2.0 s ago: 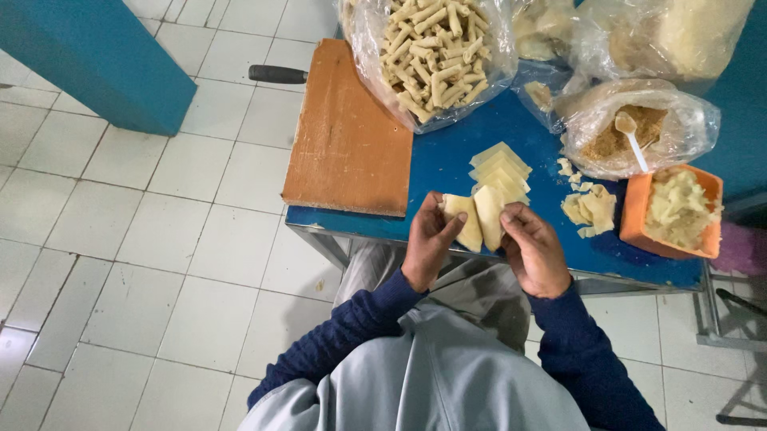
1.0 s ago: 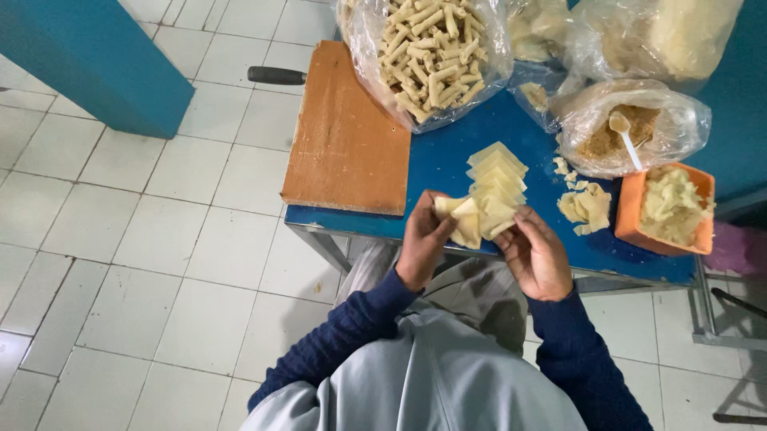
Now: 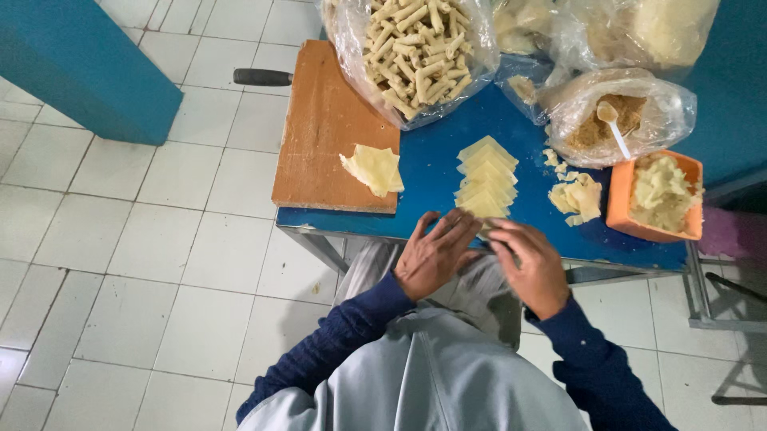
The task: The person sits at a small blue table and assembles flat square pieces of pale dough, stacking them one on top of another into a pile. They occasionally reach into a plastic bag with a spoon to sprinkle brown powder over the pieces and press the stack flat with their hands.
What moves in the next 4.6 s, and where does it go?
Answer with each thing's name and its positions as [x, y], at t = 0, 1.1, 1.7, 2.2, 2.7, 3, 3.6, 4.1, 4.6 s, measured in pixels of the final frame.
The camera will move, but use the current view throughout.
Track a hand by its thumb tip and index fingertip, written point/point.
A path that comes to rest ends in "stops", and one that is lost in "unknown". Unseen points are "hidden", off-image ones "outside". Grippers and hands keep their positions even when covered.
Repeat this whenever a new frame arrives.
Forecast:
left hand: [474, 256]/[479, 221] [470, 260]/[475, 225] [471, 257]/[476, 224] [469, 257]/[475, 223] [468, 257]/[473, 221] [467, 249]/[468, 213] [467, 246]/[467, 211] [473, 238]/[464, 216] [478, 239]/[469, 208]
right hand: [501, 242]/[500, 230] [644, 245]/[667, 234] [655, 249]/[710, 187] [654, 247]/[698, 174] [651, 244]/[680, 208] [527, 240]/[508, 211] [528, 226]/[492, 201] [520, 215]/[482, 187] [528, 204]/[493, 176]

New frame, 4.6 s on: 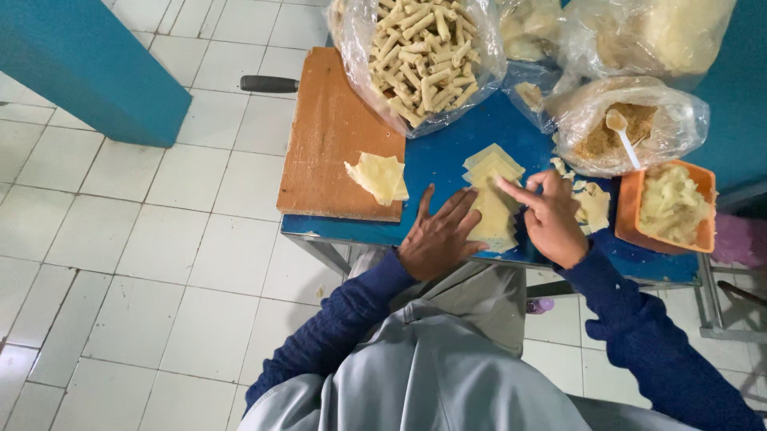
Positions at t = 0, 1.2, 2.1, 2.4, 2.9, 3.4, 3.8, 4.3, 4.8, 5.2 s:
left hand: [483, 246]/[475, 215] [484, 219]/[476, 196] [485, 222]/[476, 197] [485, 222]/[475, 198] [486, 221]/[476, 196] [486, 220]/[476, 195] [485, 220]/[476, 195] [484, 219]/[475, 195] [482, 218]/[474, 195] [472, 226]/[472, 192]
right hand: [534, 211]/[499, 183] [531, 185]/[493, 166] [538, 179]/[491, 167] [539, 173]/[491, 154] [530, 174]/[491, 158] [525, 170]/[491, 157] [530, 177]/[494, 159] [527, 164]/[498, 149] [531, 175]/[498, 156] [533, 207]/[496, 187]

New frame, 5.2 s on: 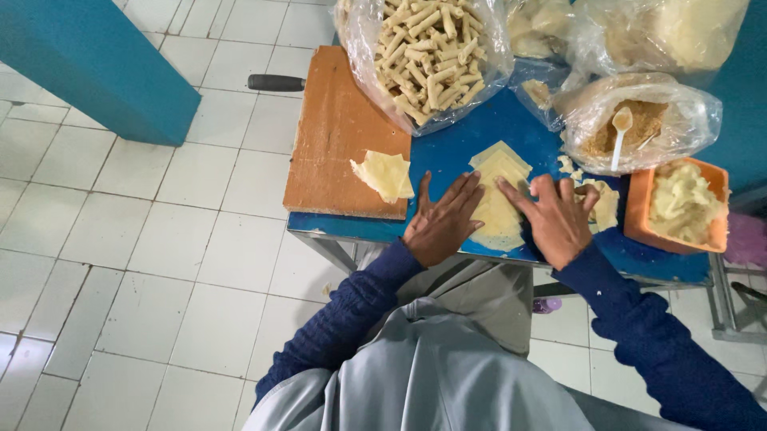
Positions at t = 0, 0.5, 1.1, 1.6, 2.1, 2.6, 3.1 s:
small white plastic spoon: [620, 138] [620, 138] [620, 138] [619, 138] [617, 132] [621, 142] [520, 241]
left hand: [478, 225]/[479, 191] [475, 228]/[479, 189] [476, 228]/[479, 189] [475, 227]/[479, 188] [476, 227]/[480, 185] [473, 238]/[460, 221] [462, 230]/[457, 221]
right hand: [541, 206]/[503, 186] [532, 217]/[495, 193] [531, 173]/[505, 154] [609, 159]/[630, 145] [613, 146]/[616, 141] [620, 168]/[622, 157] [545, 269]/[537, 247]

